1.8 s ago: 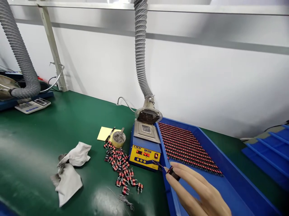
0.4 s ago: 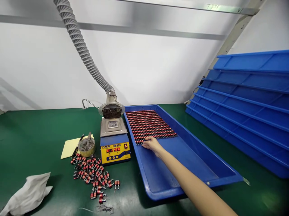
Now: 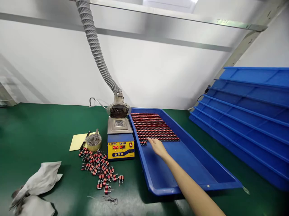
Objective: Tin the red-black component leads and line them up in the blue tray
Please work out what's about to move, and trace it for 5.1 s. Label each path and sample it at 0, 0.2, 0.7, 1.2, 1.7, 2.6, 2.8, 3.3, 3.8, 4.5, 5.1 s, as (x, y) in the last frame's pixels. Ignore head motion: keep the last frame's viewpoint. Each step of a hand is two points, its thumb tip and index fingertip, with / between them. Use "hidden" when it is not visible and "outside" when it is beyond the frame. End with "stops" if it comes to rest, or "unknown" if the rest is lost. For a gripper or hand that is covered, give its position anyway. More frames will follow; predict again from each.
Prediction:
red-black component with wire leads: hidden hidden hidden (97, 187) (83, 185) (111, 147) (115, 142) (107, 144) (110, 151) (110, 152) (106, 151)
right hand: (146, 138)/(148, 142) (146, 137)/(148, 142) (134, 138)/(143, 121) (123, 168)/(114, 159) (120, 196)/(109, 186) (113, 141)/(114, 143) (114, 140)/(117, 139) (108, 144)/(111, 140) (121, 143)/(115, 137) (115, 146)/(111, 147) (115, 145)/(113, 152)

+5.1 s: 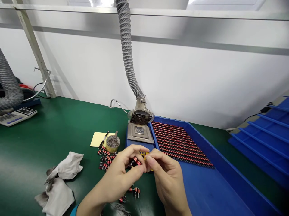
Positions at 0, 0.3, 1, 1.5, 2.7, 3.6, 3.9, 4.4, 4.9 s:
red-black component with wire leads: (136, 161) (131, 161) (127, 160) hidden hidden (130, 170) stops
left hand: (146, 165)/(150, 153) (144, 157)/(145, 165) (142, 154)/(142, 162) (145, 162)/(147, 168) (144, 166)/(147, 171) (143, 164)/(146, 170) (145, 166)/(148, 173) (143, 165)/(147, 171) (145, 166)/(146, 174)
right hand: (147, 157)/(145, 165) (145, 158)/(144, 160) (145, 165)/(144, 167) (150, 162)/(147, 169) (158, 162)/(157, 181) (150, 168)/(148, 165) (152, 164)/(150, 173) (150, 166)/(146, 170) (148, 168)/(149, 166)

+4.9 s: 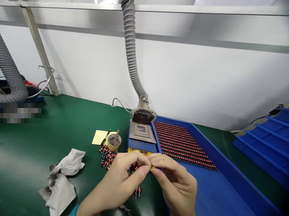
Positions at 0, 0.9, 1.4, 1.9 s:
red-black component with wire leads: (134, 167) (137, 156) (128, 161) (130, 160)
left hand: (148, 165)/(149, 173) (145, 159)/(147, 149) (114, 134)/(115, 137) (128, 141)/(129, 144)
right hand: (151, 168)/(152, 166) (143, 158)/(141, 150) (133, 159)/(133, 158) (135, 158)/(135, 157)

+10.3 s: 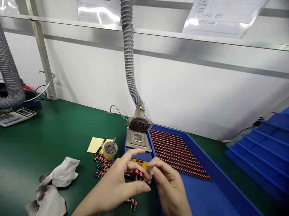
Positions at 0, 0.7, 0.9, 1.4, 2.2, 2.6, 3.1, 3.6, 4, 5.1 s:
red-black component with wire leads: (139, 175) (132, 169) (128, 171) (127, 169) (127, 169) (131, 175) (130, 175) (130, 176) stops
left hand: (148, 188)/(144, 152) (142, 169)/(146, 167) (143, 169)/(143, 177) (141, 165)/(141, 172) (139, 164)/(140, 172) (142, 170)/(144, 176) (139, 170)/(143, 175) (141, 171)/(144, 177) (143, 173)/(146, 179) (145, 172)/(147, 180)
right hand: (154, 166)/(149, 170) (148, 167)/(145, 173) (146, 168)/(144, 173) (146, 172)/(146, 167) (146, 176)/(144, 173) (147, 172)/(142, 174) (149, 174)/(146, 169) (156, 169)/(152, 184) (148, 174)/(146, 174) (151, 177)/(148, 177)

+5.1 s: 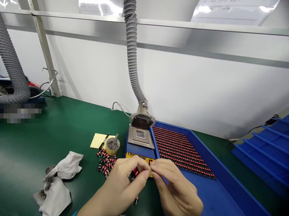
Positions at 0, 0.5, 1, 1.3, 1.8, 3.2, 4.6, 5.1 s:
red-black component with wire leads: (134, 173) (136, 175) (135, 173) (135, 173) (135, 173) (129, 164) (156, 142) (146, 127)
left hand: (147, 168)/(150, 176) (147, 170)/(150, 177) (148, 169)/(149, 178) (150, 174)/(154, 184) (151, 172)/(151, 181) (134, 149)/(134, 153) unknown
right hand: (153, 173)/(150, 173) (153, 174)/(152, 172) (154, 174)/(153, 171) (161, 167)/(160, 190) (158, 172)/(157, 178) (133, 164)/(135, 161) (156, 142)/(154, 136) (146, 129)/(147, 128)

